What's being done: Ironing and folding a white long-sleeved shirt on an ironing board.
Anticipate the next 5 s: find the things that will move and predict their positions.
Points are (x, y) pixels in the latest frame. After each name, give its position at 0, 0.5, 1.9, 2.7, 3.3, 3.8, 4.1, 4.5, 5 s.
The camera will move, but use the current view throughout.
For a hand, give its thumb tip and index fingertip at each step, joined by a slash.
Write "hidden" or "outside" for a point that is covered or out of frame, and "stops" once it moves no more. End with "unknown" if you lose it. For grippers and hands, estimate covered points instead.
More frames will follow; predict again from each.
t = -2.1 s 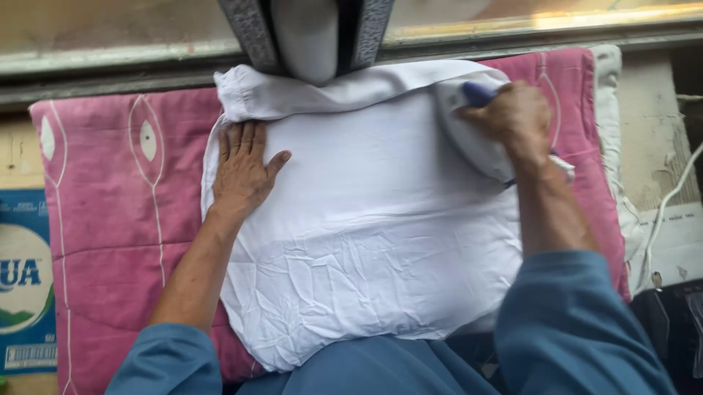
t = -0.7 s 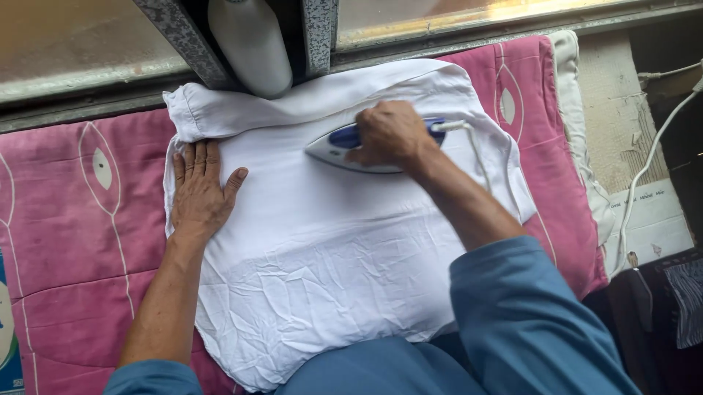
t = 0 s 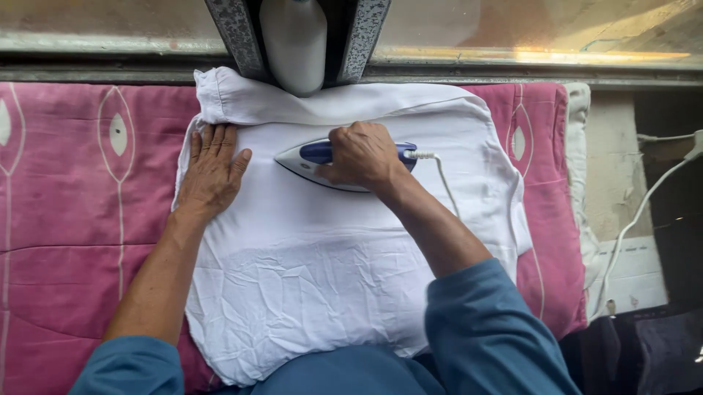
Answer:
white and blue clothes iron: (343, 165) (444, 149) (378, 170) (463, 146) (432, 200) (494, 287) (405, 282) (461, 306) (302, 335)
left hand: (250, 154)/(232, 125) (235, 169)/(226, 141) (231, 167)/(227, 140) (228, 147)/(213, 117) (208, 185)/(211, 150) (217, 244)/(208, 193) (256, 285)/(241, 226) (231, 282)/(226, 236) (199, 274)/(221, 245)
right hand: (325, 174)/(349, 158) (426, 154)/(446, 137) (362, 174)/(383, 156) (446, 122)/(475, 130) (415, 179)/(447, 187) (475, 260)/(502, 288) (395, 269)/(423, 273) (444, 286)/(473, 296) (273, 328)/(317, 321)

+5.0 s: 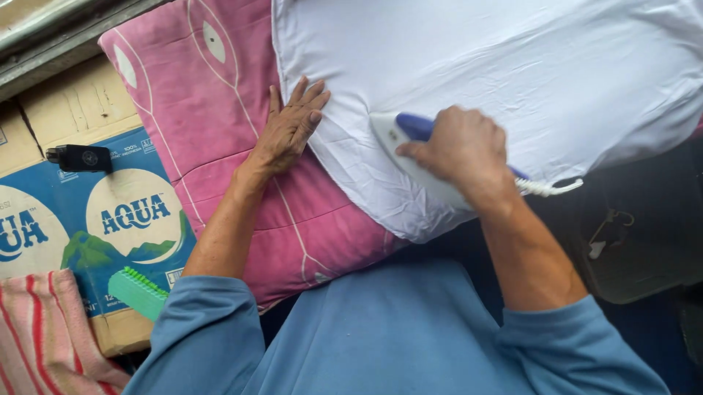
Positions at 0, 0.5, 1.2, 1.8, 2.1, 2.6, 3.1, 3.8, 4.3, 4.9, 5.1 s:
white and blue clothes iron: (434, 154) (350, 191) (327, 148) (377, 99) (540, 36) (457, 73) (458, 93) (368, 78) outside outside outside
white long-sleeved shirt: (483, 60) (483, 60) (483, 60) (483, 60) (483, 60) (483, 60) (446, 9) outside outside stops
left hand: (321, 115)/(330, 91) (267, 100)/(312, 93) (124, 129)/(173, 114) (129, 163)/(161, 148) (369, 124)/(329, 70) (364, 141)/(315, 94) (399, 180)/(370, 200) (354, 154)/(336, 158) (362, 46)/(330, 28) (388, 56)/(342, 29) (380, 59)/(337, 29)
right hand: (403, 150)/(446, 139) (318, 194)/(357, 193) (292, 143)/(339, 132) (339, 101)/(390, 87) (500, 32)/(564, 13) (450, 90)/(469, 59) (444, 111)/(471, 70) (349, 93)/(378, 66) outside outside outside

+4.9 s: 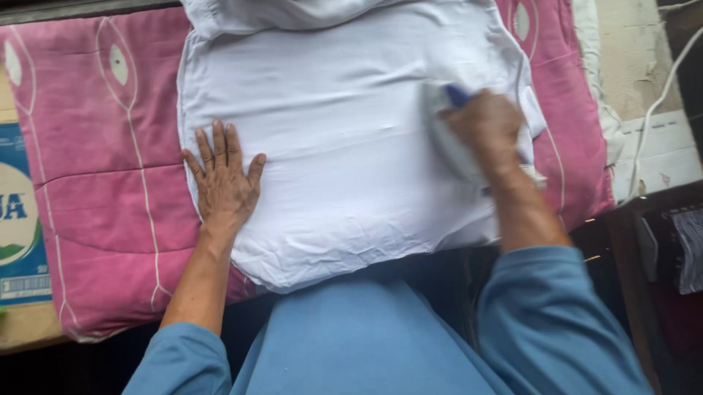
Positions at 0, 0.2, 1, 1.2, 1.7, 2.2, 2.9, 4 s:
white and blue clothes iron: (464, 129) (485, 131) (317, 177) (253, 203) (432, 158) (379, 218) (333, 247) (341, 218)
left hand: (262, 157)/(228, 127) (255, 158)/(225, 125) (170, 144)/(197, 132) (182, 142)/(209, 129) (259, 179)/(248, 135) (264, 172)/(259, 130) (247, 158)/(252, 124) (264, 220)/(267, 173)
right hand: (439, 114)/(471, 119) (460, 122)/(495, 112) (291, 179)/(329, 167) (212, 217)/(249, 197) (410, 141)/(443, 147) (353, 207)/(393, 214) (315, 238)/(347, 245) (324, 212)/(348, 229)

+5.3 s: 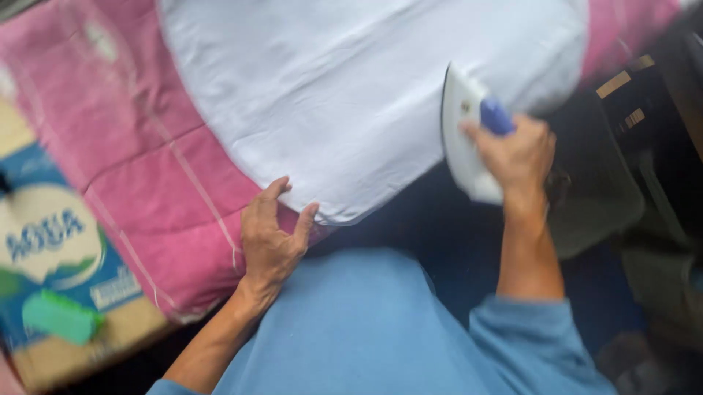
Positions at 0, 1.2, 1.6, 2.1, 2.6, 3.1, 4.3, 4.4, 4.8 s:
white and blue clothes iron: (481, 134) (503, 102) (598, 43) (547, 16) (266, 126) (245, 137) (334, 204) (363, 158) outside
white long-sleeved shirt: (362, 71) (388, 17) stops
left hand: (322, 211)/(292, 181) (389, 147)/(338, 108) (405, 161)/(332, 104) (408, 183)/(341, 146) (420, 209)/(374, 167) (404, 209)/(371, 177) (166, 262)/(173, 216) (255, 186)/(238, 148) (357, 113)/(306, 77)
right hand: (458, 129)/(486, 137) (481, 100)/(517, 97) (566, 51)/(609, 43) (517, 36)/(559, 1) (280, 131)/(290, 96) (271, 154)/(280, 116) (327, 230)/(339, 207) (346, 191)/(369, 163) outside

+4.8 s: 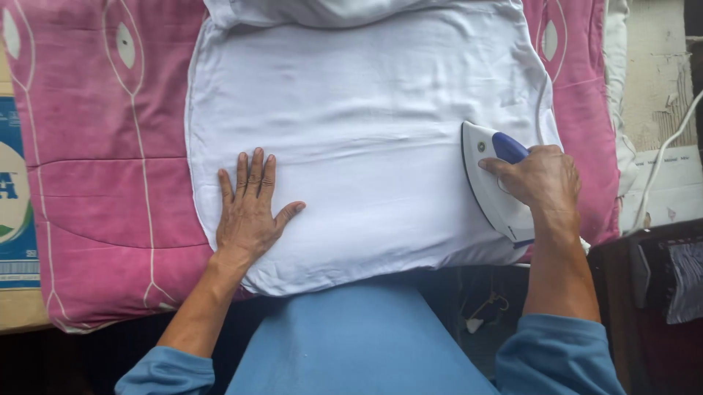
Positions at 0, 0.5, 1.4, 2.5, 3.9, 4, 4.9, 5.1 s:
white and blue clothes iron: (507, 181) (408, 102) (536, 168) outside outside stops
white long-sleeved shirt: (368, 143) (368, 143) (368, 143) (416, 131) (408, 184) (410, 183) (373, 193) (391, 191)
left hand: (301, 204)/(272, 158) (294, 181)/(259, 140) (303, 78)/(261, 44) (280, 27)/(241, 16) (254, 167)/(253, 141) (249, 168)/(239, 145) (233, 121)/(214, 129) (230, 113)/(213, 117)
right hand: (479, 166)/(517, 171) (384, 101)/(413, 98) (504, 150)/(538, 158) outside (523, 124)/(535, 107) (470, 98)/(486, 81) (551, 190)/(552, 204) (573, 111)/(575, 122)

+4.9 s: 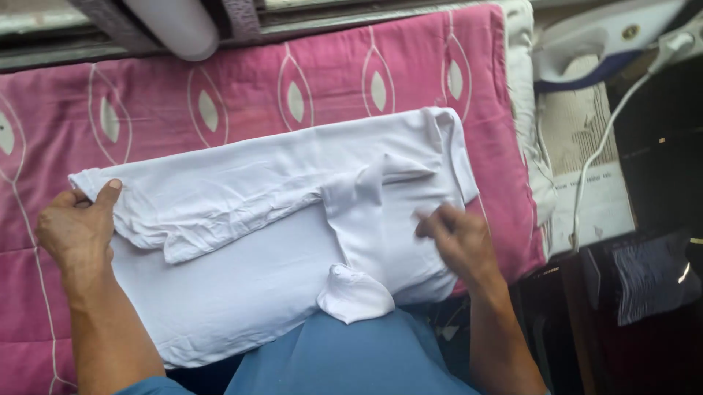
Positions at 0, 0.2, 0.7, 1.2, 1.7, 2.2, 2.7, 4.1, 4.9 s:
white long-sleeved shirt: (280, 236) (281, 238) (279, 238) (282, 235) (281, 236) (292, 233) (294, 237) (289, 223) (281, 240)
left hand: (111, 189)/(92, 199) (100, 184)/(84, 189) (58, 182)/(69, 191) (66, 182)/(41, 166) (138, 221)/(89, 171) (161, 221)/(55, 201) (150, 255)/(99, 215) (116, 195)/(71, 176) (172, 202)/(118, 177)
right hand: (415, 226)/(421, 237) (433, 143)/(443, 150) (421, 108)/(426, 113) (412, 130)/(421, 109) (404, 130)/(429, 102) (381, 154)/(411, 119) (380, 161)/(410, 121) (356, 143)/(393, 112) (547, 87)/(603, 84)

